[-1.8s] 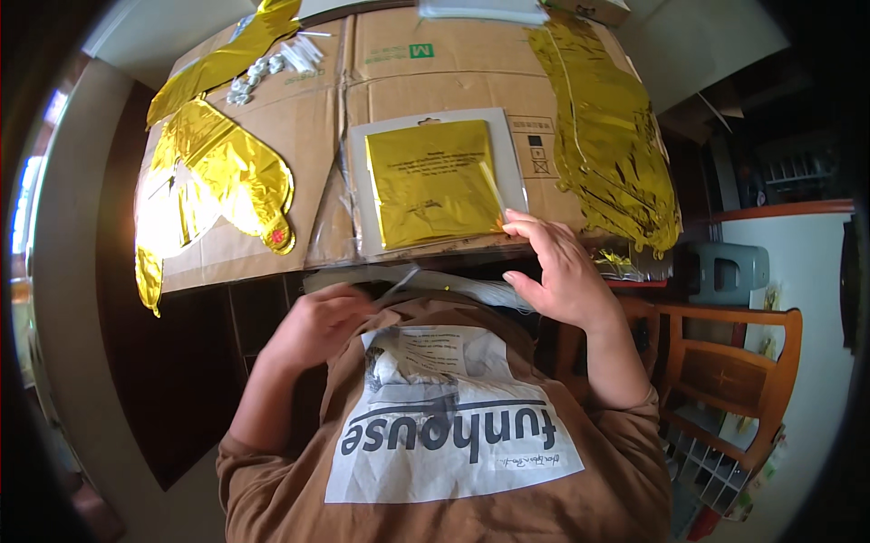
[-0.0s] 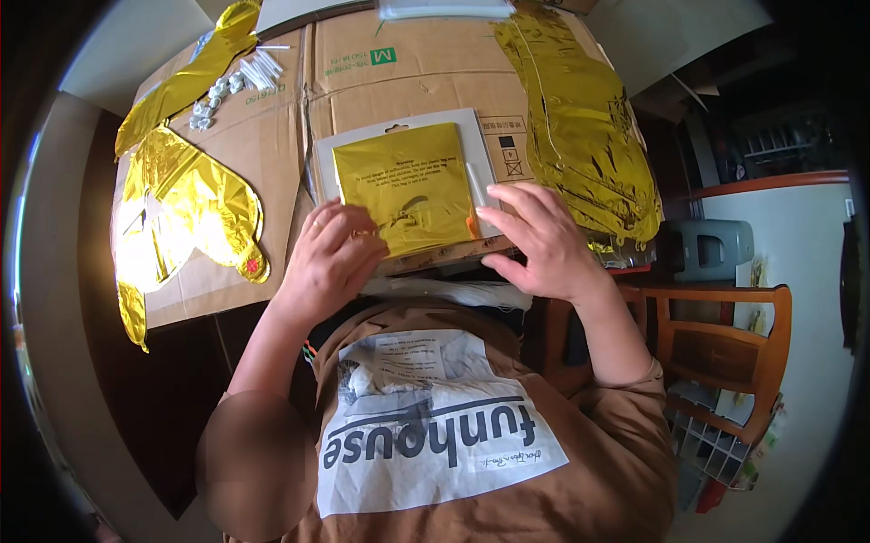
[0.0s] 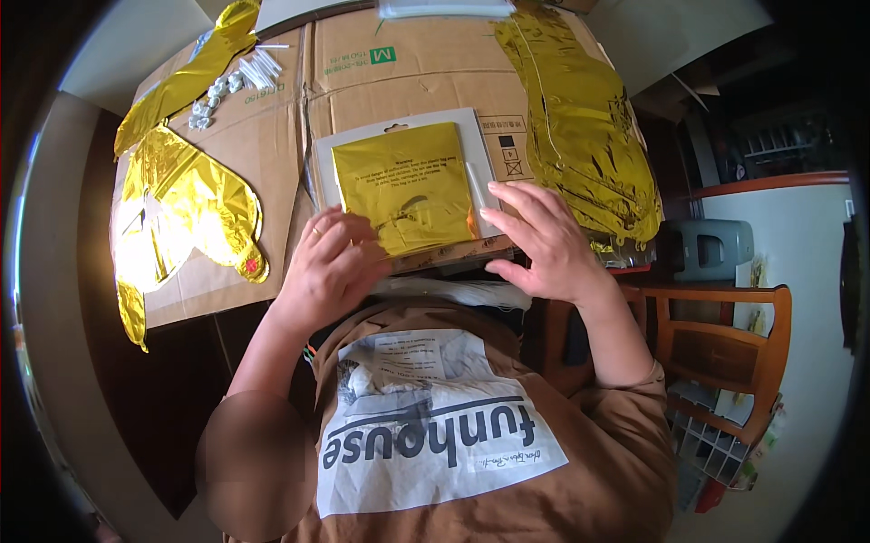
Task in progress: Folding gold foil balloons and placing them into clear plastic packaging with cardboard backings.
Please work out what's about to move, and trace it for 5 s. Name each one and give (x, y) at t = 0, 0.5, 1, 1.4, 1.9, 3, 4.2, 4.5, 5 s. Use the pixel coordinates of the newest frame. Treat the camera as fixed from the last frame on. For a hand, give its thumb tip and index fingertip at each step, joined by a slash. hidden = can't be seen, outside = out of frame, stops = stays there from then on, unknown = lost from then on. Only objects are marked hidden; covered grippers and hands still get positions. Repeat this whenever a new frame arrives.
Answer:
clear packet with folded gold balloon and cardboard backing: (405, 190) (416, 207) (417, 200) (405, 197) (438, 239) (443, 133) (549, 181) (719, 225) hidden
left hand: (382, 271)/(383, 240) (360, 283)/(361, 274) (353, 264)/(335, 256) (397, 285)/(398, 236) (365, 291)/(374, 254) (359, 151)/(356, 112) (399, 168)/(413, 125) (297, 220)/(311, 188) (244, 276)/(236, 253)
right hand: (490, 267)/(483, 212) (493, 265)/(498, 254) (493, 250)/(514, 243) (495, 251)/(522, 247) (515, 290)/(525, 245) (573, 99)/(556, 93) (626, 149)/(616, 142) (741, 253)/(741, 247) (626, 217)/(629, 218)

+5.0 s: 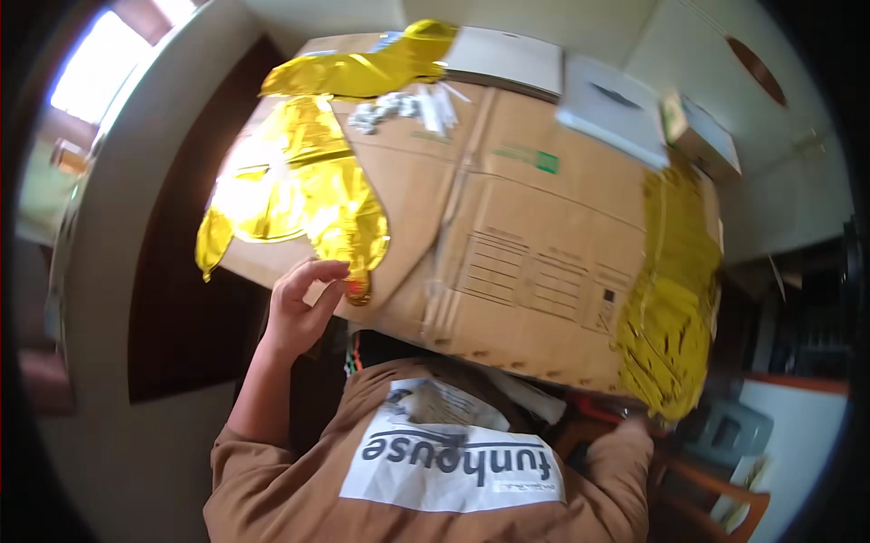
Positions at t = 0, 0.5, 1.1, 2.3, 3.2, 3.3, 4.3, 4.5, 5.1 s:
gold foil letter A balloon: (299, 183) (298, 181) (301, 181) (312, 189) (141, 226) (136, 198) (522, 243) (529, 240) (513, 211)
left hand: (346, 292)/(348, 270) (352, 292)/(360, 273) (350, 228)/(351, 239) (239, 177)/(247, 164) (89, 239)/(94, 237) (144, 228)/(142, 209) (461, 259)/(476, 212) (470, 255)/(486, 209) (669, 221)/(670, 202)
right hand: (671, 381)/(673, 383) (702, 344)/(705, 331) (381, 293)/(370, 270) (350, 206)/(353, 188) (330, 182)/(328, 151) (308, 157)/(321, 135) (628, 212)/(633, 207) (678, 187)/(690, 197) (688, 192)/(688, 198)

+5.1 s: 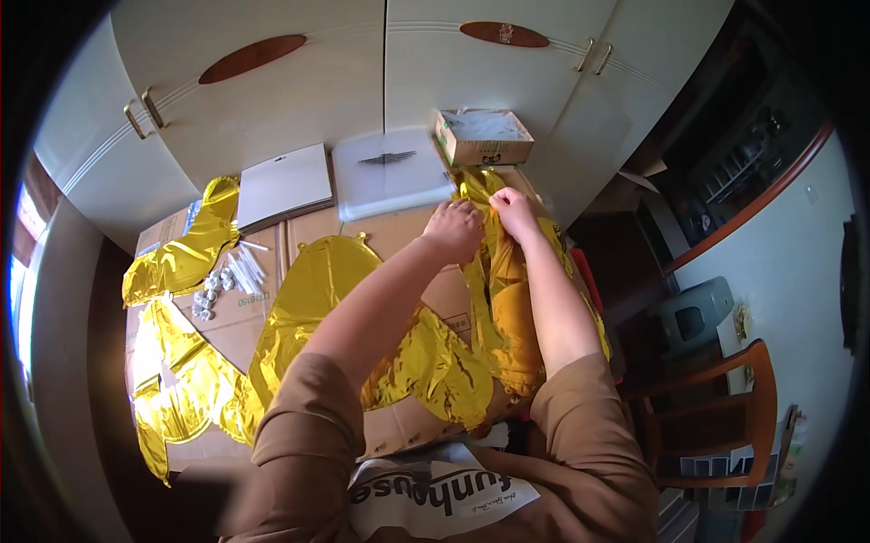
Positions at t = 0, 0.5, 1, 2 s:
long bent gold foil letter balloon: (510, 285) (687, 303) (486, 311) (271, 375)
left hand: (479, 239)/(473, 221) (480, 247)/(473, 228) (491, 293)/(493, 257) (236, 241)/(233, 229)
right hand: (491, 196)/(495, 200) (743, 283)/(739, 268) (523, 161)/(517, 163) (324, 262)/(335, 243)

